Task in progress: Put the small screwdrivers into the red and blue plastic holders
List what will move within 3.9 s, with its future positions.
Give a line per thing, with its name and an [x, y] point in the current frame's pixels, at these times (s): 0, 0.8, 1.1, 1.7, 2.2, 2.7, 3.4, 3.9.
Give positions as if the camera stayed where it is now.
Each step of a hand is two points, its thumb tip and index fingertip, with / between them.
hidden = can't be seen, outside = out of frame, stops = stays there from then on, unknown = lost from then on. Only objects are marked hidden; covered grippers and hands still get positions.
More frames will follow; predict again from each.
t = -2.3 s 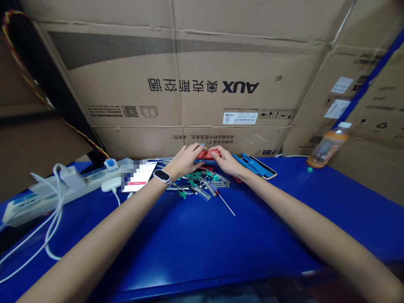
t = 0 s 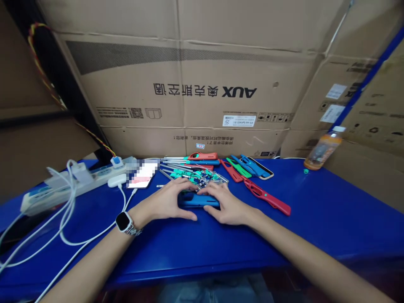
blue plastic holder half: [199, 199] [197, 199] [196, 192] [191, 181] [198, 210] stops
blue plastic holder half: hidden hidden [199, 208] [197, 203] [208, 167] [205, 168] hidden hidden
thin metal rod tool with green and clear parts: hidden hidden hidden hidden hidden hidden [199, 169] [190, 185]
left hand: [198, 217]/[199, 192] [195, 201]/[196, 198] [193, 188]/[192, 189] [182, 190]/[183, 182] [194, 212]/[194, 203] [187, 173]/[190, 170] [189, 165]/[192, 164] [183, 186]/[185, 187]
right hand: [207, 208]/[199, 195] [203, 203]/[198, 197] [205, 189]/[200, 187] [201, 209]/[205, 202] [207, 172]/[209, 169] [208, 170]/[210, 166] [207, 177]/[207, 177] [200, 184]/[201, 188]

